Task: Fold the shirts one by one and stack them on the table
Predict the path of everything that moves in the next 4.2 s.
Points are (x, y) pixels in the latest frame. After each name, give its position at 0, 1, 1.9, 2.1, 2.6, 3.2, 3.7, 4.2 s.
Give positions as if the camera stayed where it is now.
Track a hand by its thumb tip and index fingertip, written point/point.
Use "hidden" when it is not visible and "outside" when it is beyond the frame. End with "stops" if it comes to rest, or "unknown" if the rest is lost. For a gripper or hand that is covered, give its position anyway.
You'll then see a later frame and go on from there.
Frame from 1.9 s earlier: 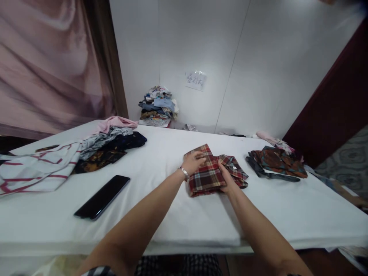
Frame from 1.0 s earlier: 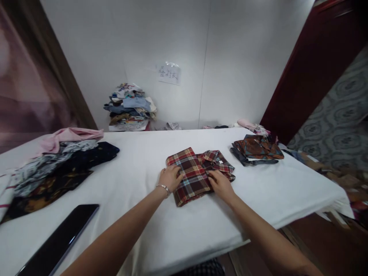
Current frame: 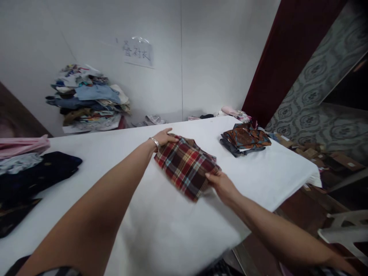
red and brown plaid shirt: (186, 166) (173, 198) (175, 200) (173, 200) (176, 195) (175, 201) stops
left hand: (178, 140)/(172, 129) (134, 205)/(129, 199) (144, 208)/(138, 197) (141, 210)/(138, 198) (151, 173)/(147, 167) (172, 196)/(165, 181) (168, 195)/(163, 182) (164, 220)/(176, 198)
right hand: (205, 174)/(202, 169) (203, 181)/(200, 170) (200, 192)/(198, 176) (201, 190)/(198, 178) (187, 166)/(185, 159) (176, 190)/(173, 174) (175, 188)/(173, 177) (195, 242)/(188, 233)

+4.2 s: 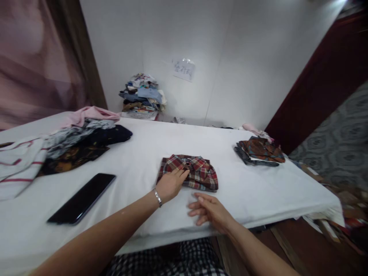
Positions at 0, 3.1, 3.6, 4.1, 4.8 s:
red and brown plaid shirt: (190, 172) hidden hidden hidden (262, 147)
white shirt with red stripes: outside outside outside outside (174, 168)
left hand: (178, 182)/(190, 172) (182, 203)/(181, 201) (80, 172)/(81, 165) outside (176, 167)/(175, 169)
right hand: (199, 197)/(194, 196) (197, 171)/(194, 169) (172, 187)/(167, 181) (171, 186)/(166, 181) (187, 158)/(184, 155)

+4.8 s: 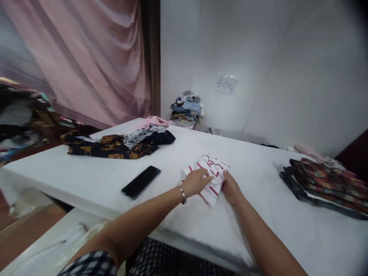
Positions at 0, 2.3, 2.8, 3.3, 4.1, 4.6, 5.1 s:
white shirt with red stripes: (208, 176) (238, 169) (241, 168) (237, 164) (225, 170) (224, 171) (216, 170)
left hand: (210, 175)/(209, 177) (210, 177)/(211, 176) (230, 183)/(235, 177) (203, 159)/(205, 161) (202, 170)/(200, 162) (205, 163)/(202, 165) (195, 139)/(190, 138)
right hand: (222, 170)/(218, 165) (262, 167)/(260, 169) (252, 178)/(264, 170) (246, 178)/(244, 175) (239, 184)/(235, 181) (237, 184)/(233, 181) (242, 180)/(239, 174)

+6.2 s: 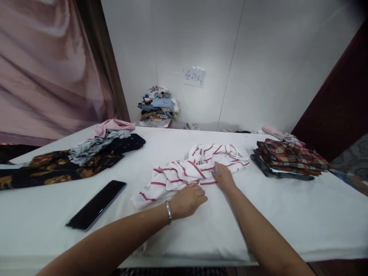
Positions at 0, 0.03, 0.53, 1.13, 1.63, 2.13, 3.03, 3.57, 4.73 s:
white shirt with red stripes: (193, 171) (193, 171) (197, 167) (198, 176) (197, 179) (201, 172) (196, 169) (195, 171) (190, 191)
left hand: (202, 199)/(205, 203) (201, 198)/(205, 201) (166, 160)/(168, 159) (170, 154)/(165, 151) (185, 165)/(182, 165) (173, 132)/(169, 129) (202, 195)/(204, 193) (190, 192)/(189, 192) unknown
right hand: (214, 173)/(213, 163) (214, 173)/(213, 163) (222, 166)/(218, 164) (257, 160)/(246, 158) (223, 181)/(220, 177) (271, 165)/(271, 159) (266, 160)/(263, 157) (272, 172)/(269, 170) (217, 150)/(217, 149)

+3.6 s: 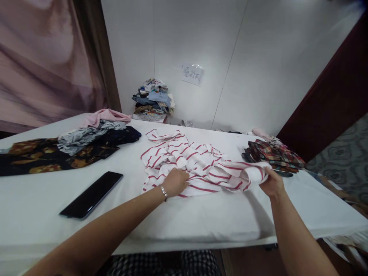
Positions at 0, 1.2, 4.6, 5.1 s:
white shirt with red stripes: (193, 165) (184, 185) (190, 165) (188, 157)
right hand: (261, 167)/(258, 166) (211, 148)/(212, 147) (277, 147)/(281, 145) (235, 142)/(236, 142)

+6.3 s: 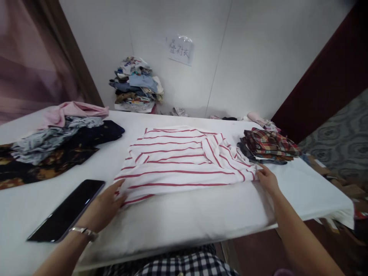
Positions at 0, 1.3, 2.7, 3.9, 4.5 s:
white shirt with red stripes: (181, 163) (182, 163) (195, 161) (181, 163) (178, 163)
left hand: (126, 192)/(123, 182) (147, 165)/(147, 167) (206, 135)/(204, 135) (145, 164)/(147, 167) (140, 195)/(146, 195)
right hand: (255, 170)/(257, 164) (245, 166)/(244, 163) (247, 167)/(244, 166) (252, 166)/(247, 164) (253, 169)/(247, 167)

